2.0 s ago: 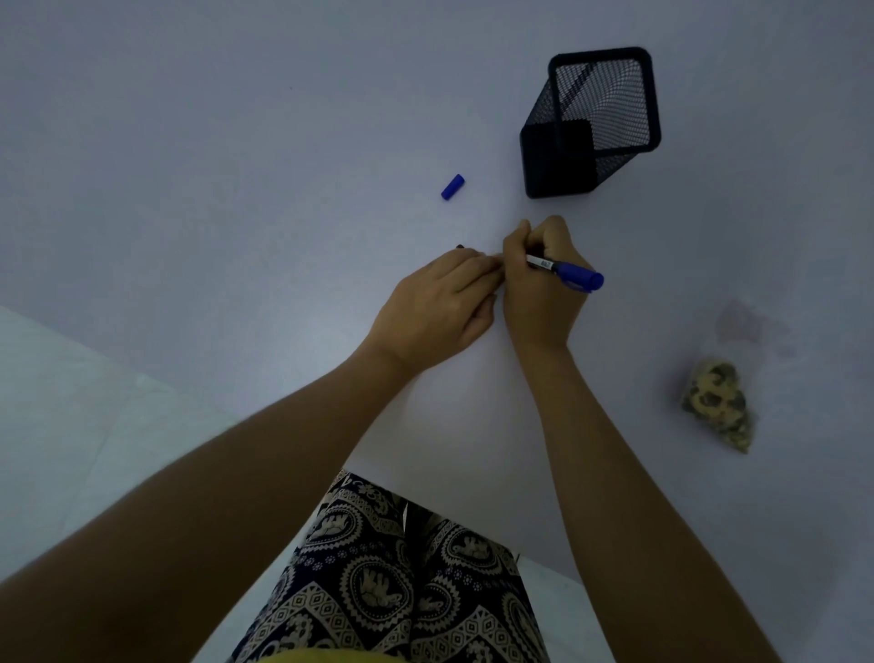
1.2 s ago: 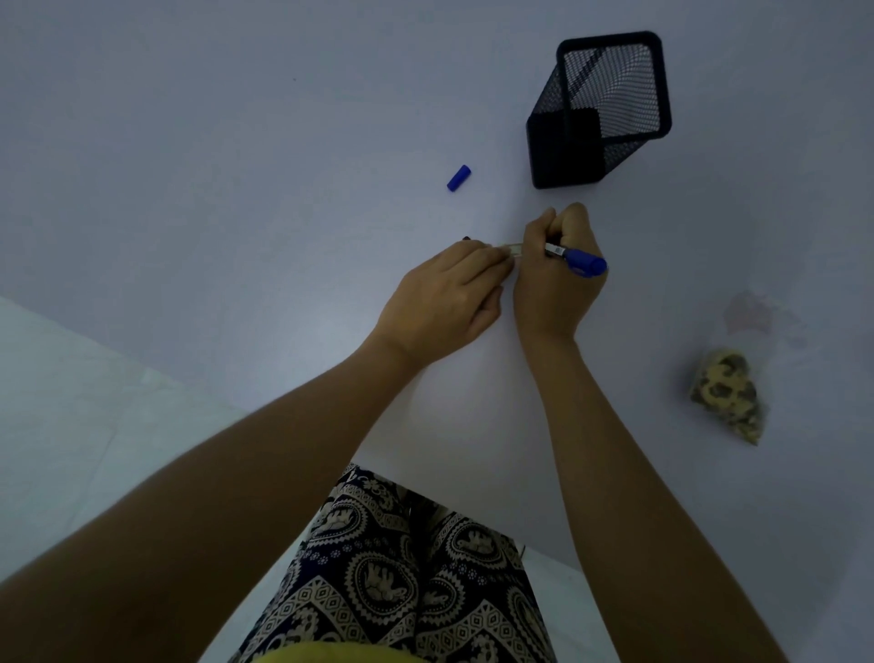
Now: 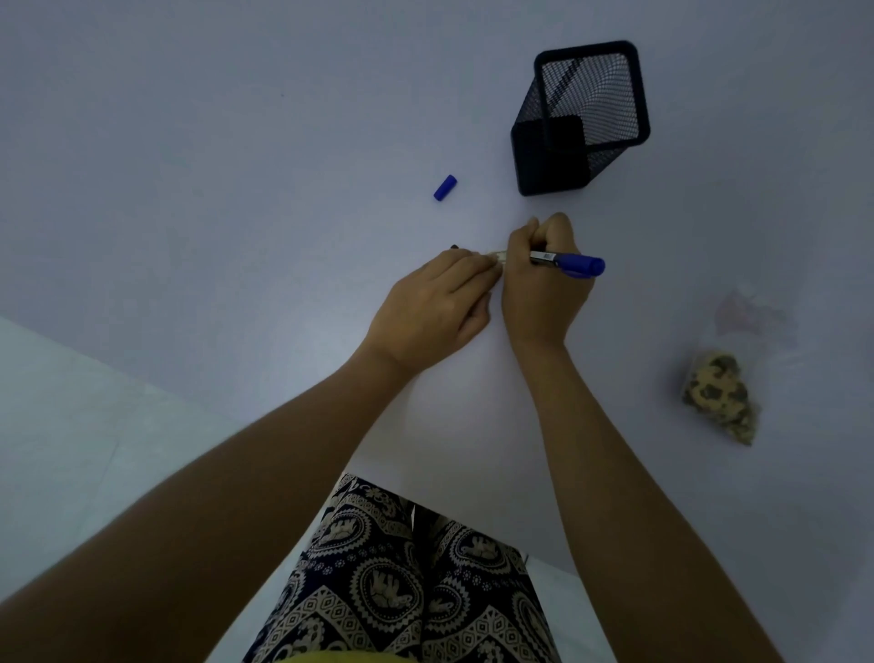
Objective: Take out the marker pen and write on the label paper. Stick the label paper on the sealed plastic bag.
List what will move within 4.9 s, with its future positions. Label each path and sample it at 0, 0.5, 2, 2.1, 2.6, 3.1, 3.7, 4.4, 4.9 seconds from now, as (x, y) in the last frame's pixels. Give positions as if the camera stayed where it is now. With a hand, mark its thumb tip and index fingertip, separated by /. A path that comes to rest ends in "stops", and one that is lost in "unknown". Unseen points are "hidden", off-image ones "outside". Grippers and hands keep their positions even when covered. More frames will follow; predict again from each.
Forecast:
blue marker pen: (557, 260) (556, 261) (658, 249) (660, 240) (693, 108) hidden hidden (635, 52) (543, 43)
small blue pen cap: (445, 187) (445, 187) hidden (448, 180) (492, 110) hidden hidden hidden hidden
left hand: (488, 289)/(494, 265) (487, 287)/(492, 263) (490, 210)/(492, 201) (463, 181)/(457, 160) (485, 103)/(487, 101) unknown
right hand: (530, 225)/(529, 254) (536, 223)/(533, 253) (606, 199)/(600, 241) (603, 186)/(596, 231) (568, 78)/(578, 52) unknown

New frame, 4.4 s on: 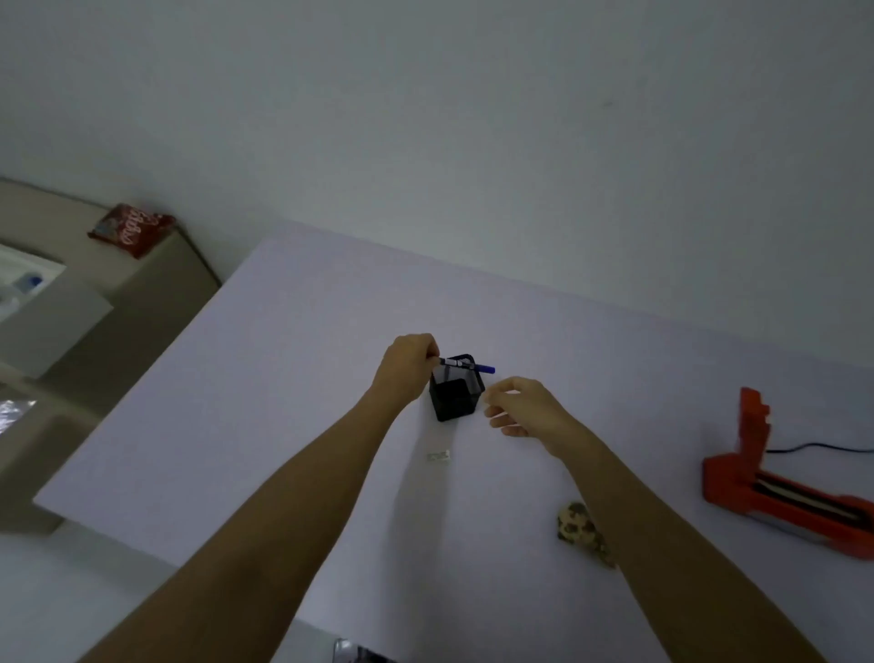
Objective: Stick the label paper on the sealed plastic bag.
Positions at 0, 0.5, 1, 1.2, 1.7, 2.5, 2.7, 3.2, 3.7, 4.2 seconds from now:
blue marker pen: (462, 365) (424, 366) (444, 391) stops
small white written label: (438, 455) (438, 455) (438, 455) (438, 455) (432, 454) (418, 403) (406, 348) (408, 307) (410, 249) (407, 242)
left hand: (430, 354)/(431, 359) (400, 346)/(403, 348) (412, 358)/(407, 358) (415, 429)/(410, 424) (431, 454)/(420, 446) (401, 398)/(406, 397) (394, 343)/(401, 343) (411, 305)/(413, 293) (409, 281)/(417, 257) (406, 272)/(414, 254)
right hand: (485, 393)/(485, 397) (474, 408)/(475, 411) (463, 416)/(467, 414) (444, 447)/(452, 441) (442, 455)/(455, 447) (436, 412)/(432, 410) (411, 348)/(412, 343) (420, 295)/(411, 302) (417, 265)/(404, 258) (425, 263)/(411, 258)

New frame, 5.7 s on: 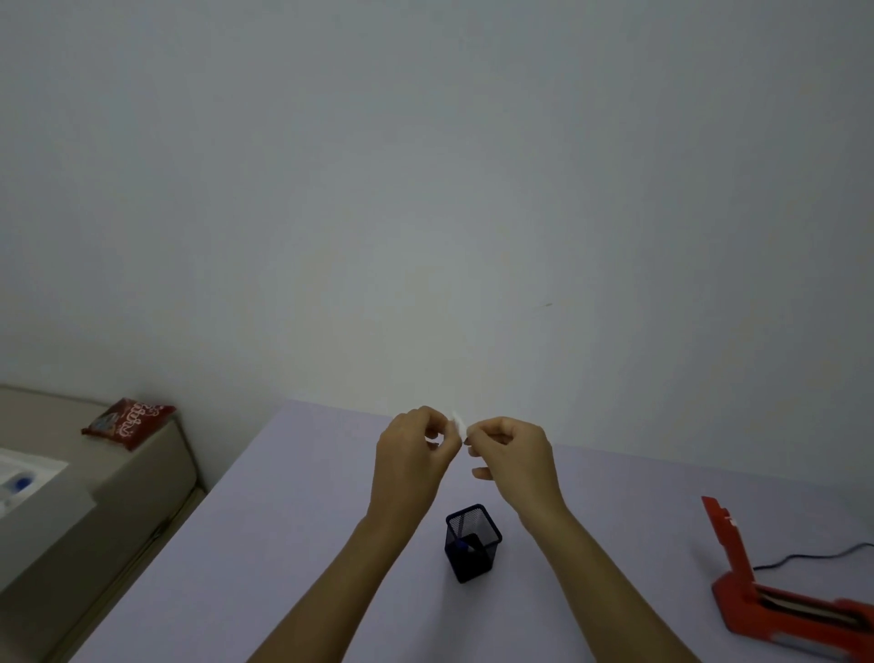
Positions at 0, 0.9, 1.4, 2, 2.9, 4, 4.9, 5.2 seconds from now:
small white written label: (453, 422) (418, 569) (461, 543) (619, 560) (628, 630) (624, 637) stops
white label backing strip: (460, 427) outside stops
left hand: (456, 424)/(450, 435) (414, 565)/(411, 579) (455, 543)/(453, 553) (614, 559)/(612, 548) (612, 620)/(609, 626) (607, 633)/(605, 633) (603, 636)/(598, 626) (603, 635)/(599, 627)
right hand: (470, 427)/(468, 433) (466, 662)/outside (472, 548)/(462, 540) (634, 563)/(625, 559) (639, 636)/(639, 640) (631, 636)/(661, 639) (638, 645)/(662, 638) (635, 648)/(661, 644)

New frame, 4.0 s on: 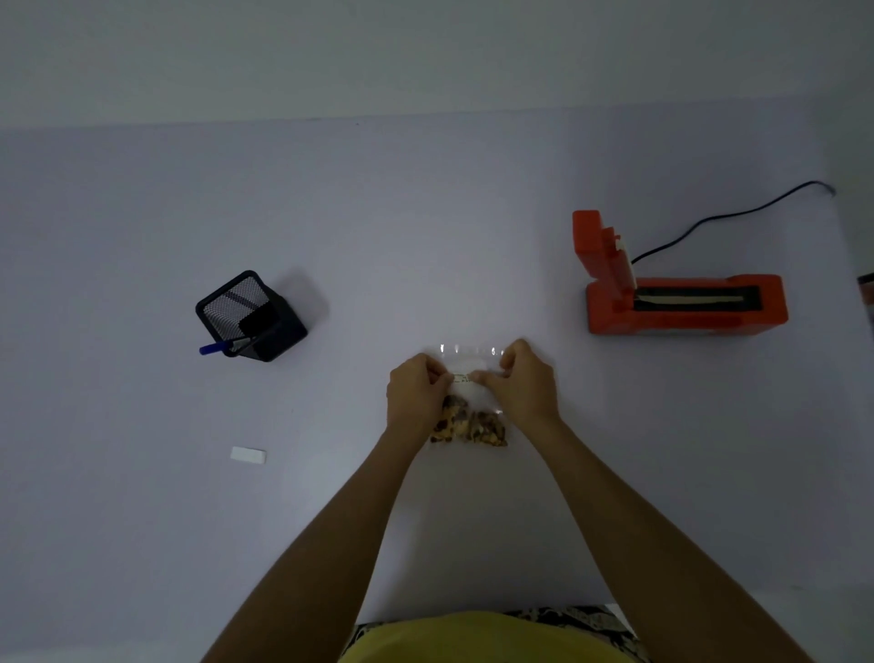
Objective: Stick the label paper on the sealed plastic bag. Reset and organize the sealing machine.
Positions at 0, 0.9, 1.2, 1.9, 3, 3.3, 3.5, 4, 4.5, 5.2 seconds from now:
small white written label: (462, 377) (465, 380) (463, 381) (463, 381) (437, 321) (402, 242) (398, 229) (401, 228) stops
clear plastic bag of snacks: (468, 413) (468, 413) (468, 413) (468, 413) (444, 356) (408, 272) (403, 256) (419, 255) stops
left hand: (445, 374)/(444, 374) (437, 381)/(434, 371) (439, 379)/(436, 371) (458, 413)/(449, 384) (405, 355)/(388, 331) (372, 277)/(360, 257) (363, 259)/(360, 252) (405, 251)/(398, 228) (616, 320)/(586, 269) (640, 295)/(623, 267)
right hand: (470, 373)/(504, 369) (479, 377)/(504, 371) (474, 382)/(504, 373) (486, 408)/(475, 380) (469, 358)/(479, 341) (432, 277)/(446, 261) (428, 258)/(443, 241) (456, 303)/(469, 283) (769, 343)/(794, 318) (758, 333)/(777, 295)

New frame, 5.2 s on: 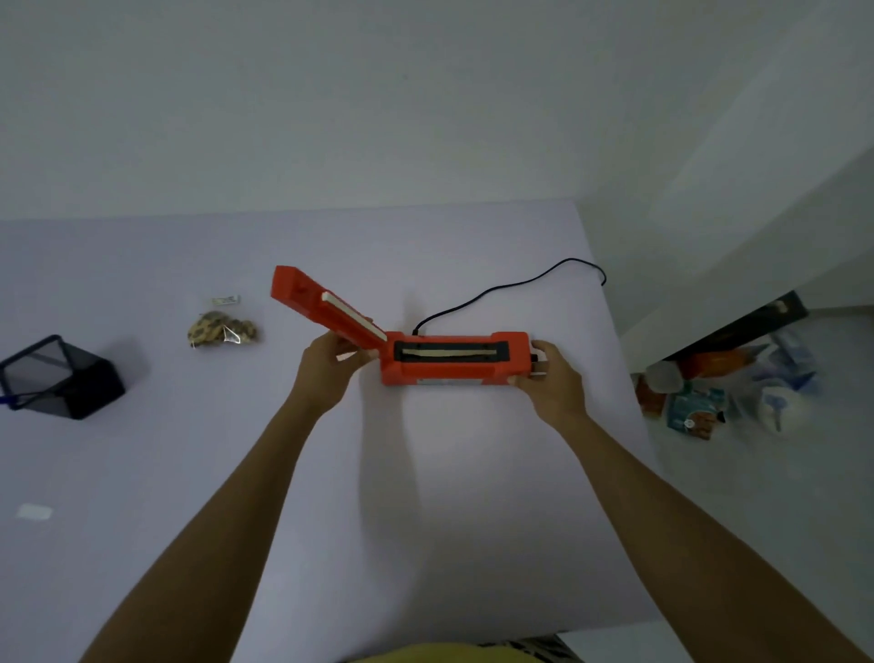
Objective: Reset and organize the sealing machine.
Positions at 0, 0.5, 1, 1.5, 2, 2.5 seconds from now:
red heat sealing machine: (456, 357) (460, 350) (464, 354) (453, 346) (424, 287) (414, 249)
left hand: (377, 349)/(371, 327) (417, 355)/(417, 317) (403, 345)/(413, 329) (393, 338)/(377, 326) (362, 275)/(350, 272) (349, 236)/(344, 236)
right hand: (509, 382)/(528, 350) (509, 378)/(525, 343) (510, 376)/(522, 345) (503, 360)/(518, 340) (471, 301)/(484, 282) (457, 265)/(472, 247)

